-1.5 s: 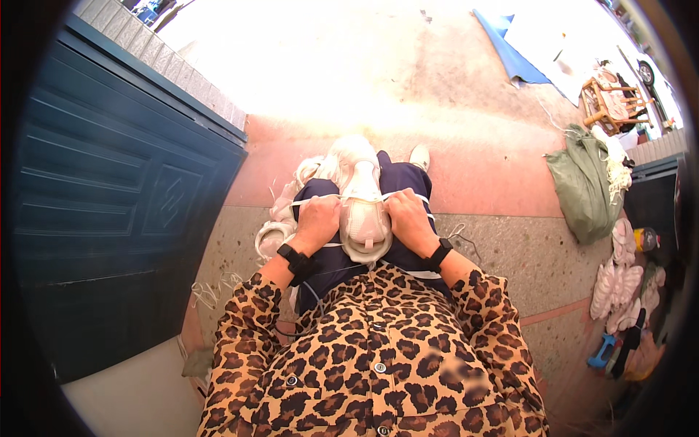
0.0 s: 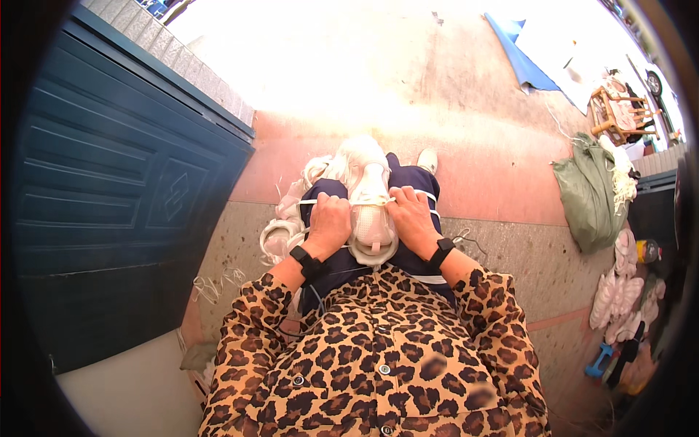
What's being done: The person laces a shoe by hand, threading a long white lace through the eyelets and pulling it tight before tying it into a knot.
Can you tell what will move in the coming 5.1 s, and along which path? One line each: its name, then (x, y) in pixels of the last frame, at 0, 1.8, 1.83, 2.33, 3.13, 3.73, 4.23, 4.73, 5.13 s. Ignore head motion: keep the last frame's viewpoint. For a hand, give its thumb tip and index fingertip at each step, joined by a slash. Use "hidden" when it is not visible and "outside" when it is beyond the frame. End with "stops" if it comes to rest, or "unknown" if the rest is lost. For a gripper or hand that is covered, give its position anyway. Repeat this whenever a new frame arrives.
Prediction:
white shoelace: (370, 201) (396, 175) (397, 174) (400, 207) (376, 203) stops
left hand: (348, 208)/(344, 211) (397, 178)/(393, 163) (394, 174)/(391, 162) (369, 200)/(366, 200) (367, 182)/(364, 174) (369, 208)/(369, 213) (370, 204)/(369, 209) (359, 208)/(356, 209) (362, 207)/(358, 209)
right hand: (395, 211)/(392, 207) (394, 216)/(393, 213) (394, 216)/(393, 213) (645, 147)/(641, 136) (391, 212)/(391, 212) (380, 212)/(380, 217) (383, 206)/(381, 198) (382, 206)/(378, 205) (381, 205)/(377, 207)

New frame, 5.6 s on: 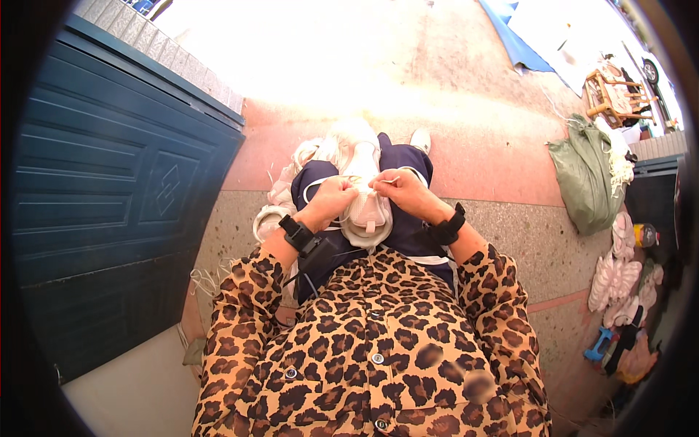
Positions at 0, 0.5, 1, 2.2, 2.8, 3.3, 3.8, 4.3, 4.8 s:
left hand: (358, 190)/(358, 193) (357, 193)/(359, 196) (363, 193)/(362, 197) (367, 185)/(362, 190) (291, 150)/(300, 152) (181, 173)/(186, 172) (330, 192)/(328, 194) (345, 202)/(340, 198) (349, 203)/(341, 199)
right hand: (375, 186)/(371, 187) (374, 184)/(372, 184) (378, 188)/(374, 189) (380, 197)/(380, 195) (485, 189)/(478, 191) (534, 210)/(536, 220) (384, 191)/(374, 178) (386, 190)/(381, 174) (384, 196)/(372, 187)

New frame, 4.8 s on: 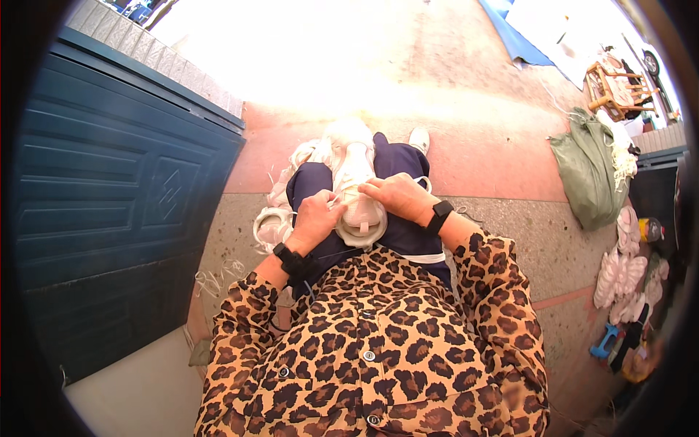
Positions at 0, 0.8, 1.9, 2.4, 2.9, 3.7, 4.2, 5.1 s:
white shoelace: (354, 192) (359, 188) (359, 193) (360, 194) (357, 192) (362, 190) (390, 192) (357, 189)
left hand: (343, 204)/(336, 200) (349, 198)/(341, 201) (248, 160)/(253, 150) (335, 203)/(333, 205) (339, 199)/(336, 201) (343, 182)/(339, 183) (392, 187)/(389, 174) (333, 191)/(336, 182)
right hand: (377, 196)/(365, 188) (374, 190)/(373, 181) (399, 202)/(406, 203) (393, 200)/(393, 202) (382, 204)/(383, 200) (387, 204)/(382, 198) (373, 235)/(370, 229) (351, 198)/(352, 205)

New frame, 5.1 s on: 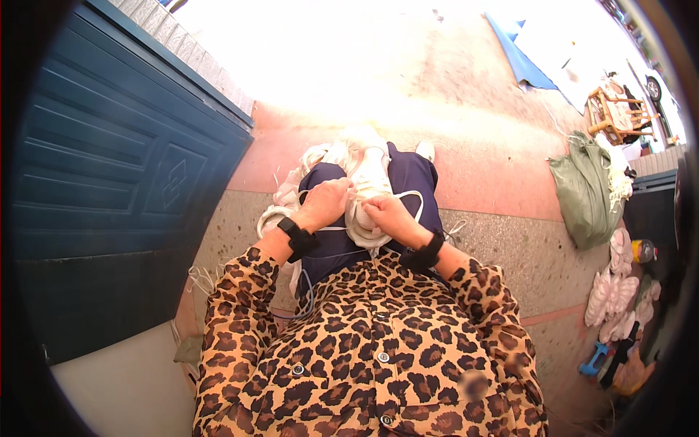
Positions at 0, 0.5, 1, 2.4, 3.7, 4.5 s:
white shoelace: (369, 192) (369, 191) (367, 191) (400, 202) (369, 197) (369, 194)
left hand: (346, 193)/(348, 185) (349, 193)/(343, 194) (338, 193)/(337, 193) (401, 208)/(408, 199) (337, 208)/(336, 209) (350, 208)/(347, 208)
right hand: (364, 201)/(364, 208) (362, 204)/(363, 202) (362, 212)/(369, 211) (502, 173)/(503, 190) (405, 208)/(406, 209) (398, 212)/(396, 211)

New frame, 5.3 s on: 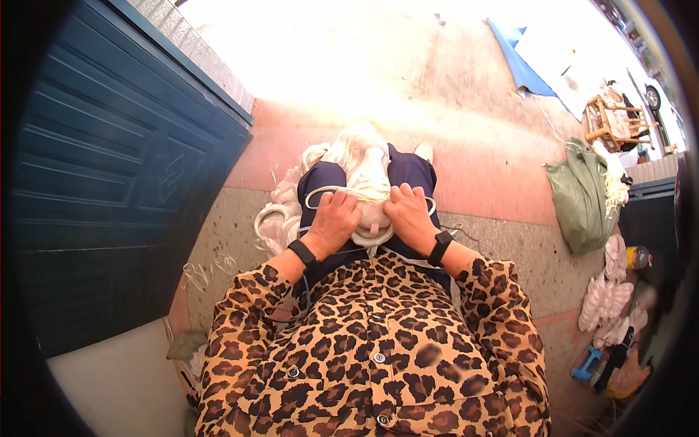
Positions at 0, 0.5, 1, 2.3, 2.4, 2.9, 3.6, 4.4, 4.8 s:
white and pink shoe upper: hidden hidden (302, 248) (321, 192) (321, 194) (370, 201) stops
left hand: (354, 213)/(356, 208) (336, 245)/(337, 239) (302, 290)/(294, 276) (286, 210)/(291, 209) (289, 219)/(285, 212) (354, 261)/(365, 241) (356, 231)/(363, 204) (339, 222)/(337, 217) (347, 226)/(342, 215)
right hand: (395, 211)/(394, 212) (425, 159)/(426, 153) (420, 188)/(418, 183) (307, 230)/(303, 220) (321, 231)/(318, 226) (409, 211)/(398, 210) (395, 228)/(405, 214) (363, 232)/(359, 216) (368, 232)/(366, 214)

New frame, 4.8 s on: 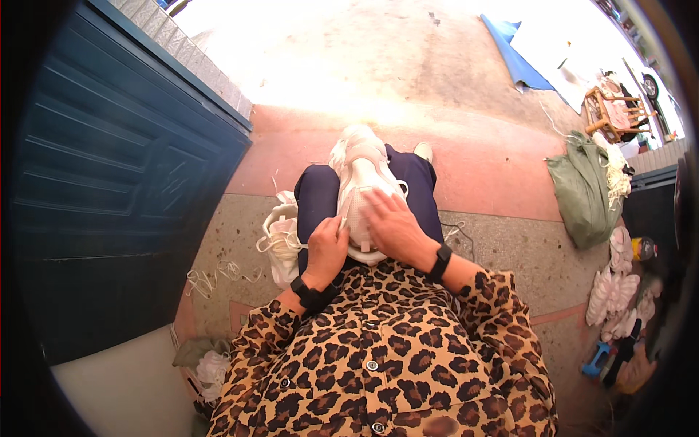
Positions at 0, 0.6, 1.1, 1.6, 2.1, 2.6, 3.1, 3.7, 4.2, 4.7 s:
white shoelace: hidden hidden hidden (406, 254) (396, 208) (371, 181) (366, 179) (364, 178) (359, 171) (365, 175)
left hand: (346, 226)/(341, 216) (343, 212)/(338, 203) (355, 222)/(356, 215) (398, 254)/(395, 253) (365, 220)/(361, 229) (377, 187)/(371, 198) (360, 183)/(354, 178) (360, 180)/(354, 179) (353, 180)/(351, 177) (75, 245)/(76, 247)
right hand: (367, 232)/(365, 213) (377, 214)/(383, 198) (402, 259)/(405, 258) (420, 255)/(422, 254) (473, 189)/(477, 190) (376, 184)/(373, 183) (379, 177)/(381, 179) (370, 177)/(373, 181) (369, 179)/(365, 168) (547, 190)/(541, 183)

